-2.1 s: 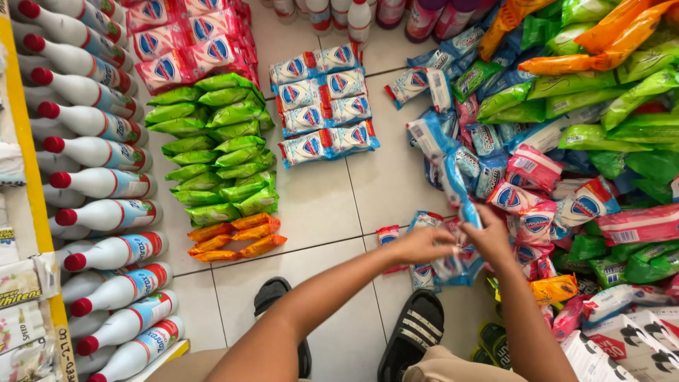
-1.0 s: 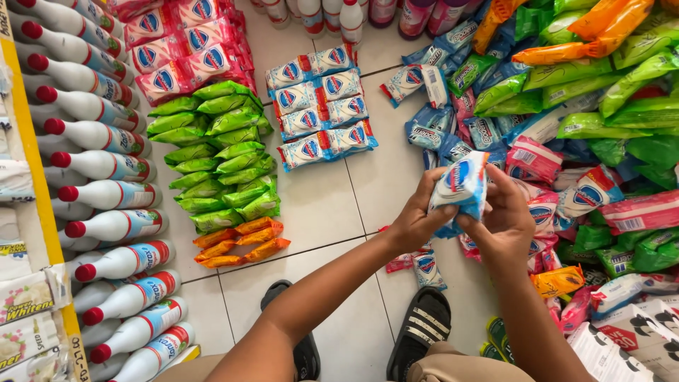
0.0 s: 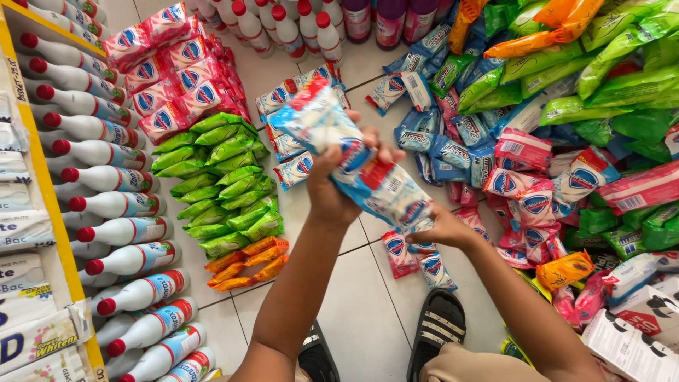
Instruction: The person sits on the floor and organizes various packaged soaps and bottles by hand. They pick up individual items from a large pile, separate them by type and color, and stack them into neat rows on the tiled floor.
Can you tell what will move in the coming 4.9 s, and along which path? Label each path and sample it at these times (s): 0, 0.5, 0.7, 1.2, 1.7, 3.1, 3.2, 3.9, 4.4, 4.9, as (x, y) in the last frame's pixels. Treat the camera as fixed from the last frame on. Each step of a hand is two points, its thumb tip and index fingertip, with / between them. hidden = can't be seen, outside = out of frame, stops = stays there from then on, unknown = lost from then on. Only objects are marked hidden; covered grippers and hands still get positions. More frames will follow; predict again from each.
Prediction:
blue and white Safeguard soap strip: (355, 164) (360, 183) (406, 185) (422, 207) (416, 180) (277, 48) (278, 51) stops
short blue and white Safeguard soap strip: (401, 91) (401, 91) (401, 91) (401, 91) (401, 91) (401, 91) (401, 91) (401, 91) (401, 91) (373, 52)
left hand: (339, 151)/(361, 116) (333, 162)/(320, 144) (395, 191)/(376, 164) (437, 219)/(417, 187) (363, 165)/(387, 157) (250, 58)/(235, 58) (251, 59)/(230, 56) (255, 61)/(234, 59) (255, 64)/(232, 52) (347, 102)/(335, 93)
right hand: (409, 244)/(402, 219) (449, 202)/(451, 187) (445, 182)/(451, 164) (408, 222)/(429, 170) (430, 172)/(439, 140) (303, 33)/(312, 27) (305, 37)/(315, 29) (307, 36)/(318, 35) (310, 45)/(323, 38) (376, 80)/(393, 48)

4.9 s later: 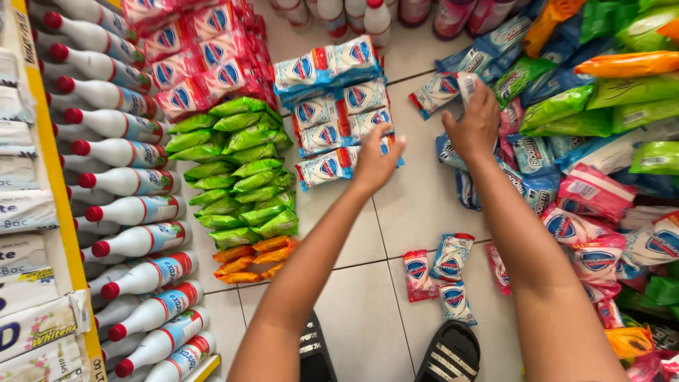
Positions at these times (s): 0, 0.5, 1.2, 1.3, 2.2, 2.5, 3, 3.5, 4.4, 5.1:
short blue and white Safeguard soap strip: (451, 91) (450, 115) (446, 142) (431, 135) (340, 111) stops
pink Safeguard soap strip: (584, 244) (584, 244) (584, 244) (584, 244) (584, 244) (584, 244) (584, 244) (581, 243) (545, 245) (463, 242)
left hand: (403, 140)/(390, 124) (453, 134)/(452, 94) (437, 180)/(436, 162) (414, 184)/(415, 166) (306, 122)/(301, 127) (312, 128)/(276, 129) (398, 168)/(385, 158) (533, 267)/(536, 260) (523, 289)/(543, 217) (460, 321)/(498, 253)
right hand: (443, 113)/(474, 79) (481, 129)/(485, 103) (456, 140)/(455, 113) (446, 123)/(449, 97) (385, 97)/(389, 96) (394, 97)/(401, 93) (456, 150)/(453, 147) (596, 265)/(646, 270) (588, 308)/(595, 249) (471, 303)/(496, 262)

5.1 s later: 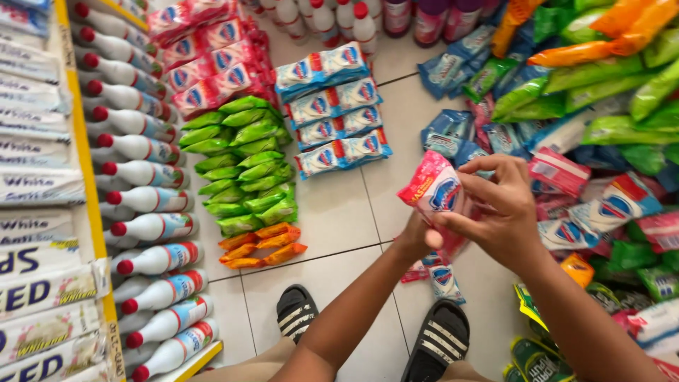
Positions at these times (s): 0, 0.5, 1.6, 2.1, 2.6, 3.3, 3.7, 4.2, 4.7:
pink Safeguard soap strip: (437, 196) (374, 127) (434, 89) (361, 47) (196, 15) (176, 12) (184, 18) stops
left hand: (430, 224)/(460, 181) (368, 98)/(384, 71) (454, 118)/(429, 90) (390, 89)/(363, 38) (183, 57)/(194, 50) (146, 21)/(147, 30) (153, 25)/(141, 37) (154, 24)/(148, 40) (201, 53)/(168, 0)
right hand: (439, 218)/(455, 178) (453, 233)/(419, 202) (452, 83)/(447, 56) (364, 69)/(381, 28) outside (208, 0)/outside outside outside outside

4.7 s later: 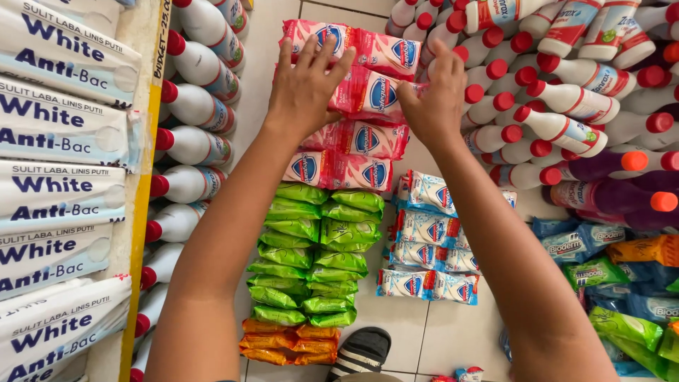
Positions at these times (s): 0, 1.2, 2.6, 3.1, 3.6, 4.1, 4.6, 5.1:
pink Safeguard soap strip: (355, 93) (355, 107) (385, 124) stops
left hand: (338, 117)/(349, 47) (334, 137)/(334, 58) outside outside outside outside outside outside
right hand: (404, 80)/(438, 43) (379, 140)/(372, 61) outside outside outside outside outside outside

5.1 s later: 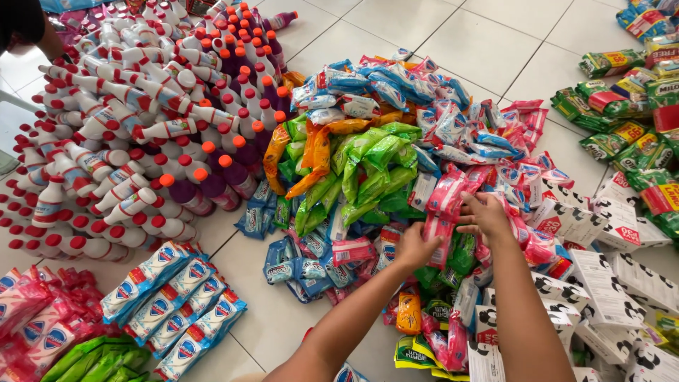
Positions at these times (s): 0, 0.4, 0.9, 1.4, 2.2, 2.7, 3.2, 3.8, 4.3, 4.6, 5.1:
pink Safeguard soap strip: (441, 225) (480, 231) (495, 248) (484, 232) (403, 221) (373, 203) (385, 220) (314, 221) (201, 328) (127, 352) (17, 343)
left hand: (442, 238)/(427, 225) (481, 250)/(480, 252) (490, 293)/(488, 282) (418, 216)/(412, 200) (383, 229)/(387, 213) (352, 196)/(373, 193) (399, 265)/(387, 203) (323, 248)/(303, 199) (200, 363)/(194, 326) outside/(115, 357) (26, 373)/outside
right hand: (464, 192)/(470, 195) (488, 190)/(467, 198) (498, 185)/(482, 194) (488, 201)/(476, 208) (421, 223)/(416, 196) (402, 196)/(402, 169) (393, 178)/(417, 140) (360, 191)/(357, 159) (246, 316)/(227, 288) (172, 331)/(151, 310) (71, 313)/(39, 304)

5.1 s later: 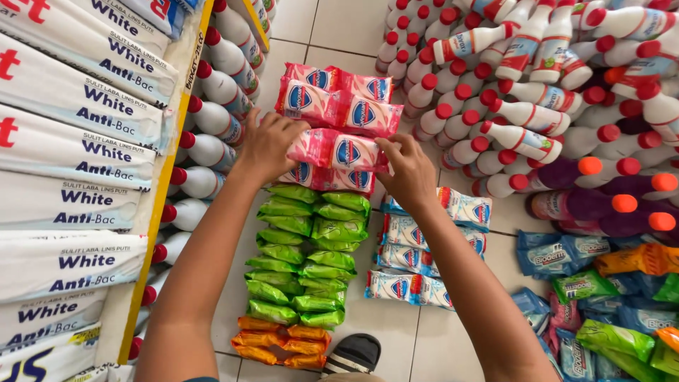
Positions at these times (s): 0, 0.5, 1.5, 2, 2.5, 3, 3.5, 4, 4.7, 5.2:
left hand: (299, 160)/(306, 124) (298, 159)/(299, 123) (339, 173)/(327, 146) (540, 356)/(561, 355) outside outside outside outside outside outside
right hand: (376, 170)/(379, 141) (370, 177)/(380, 140) (393, 199)/(405, 174) (533, 365)/(539, 361) outside outside outside outside outside outside

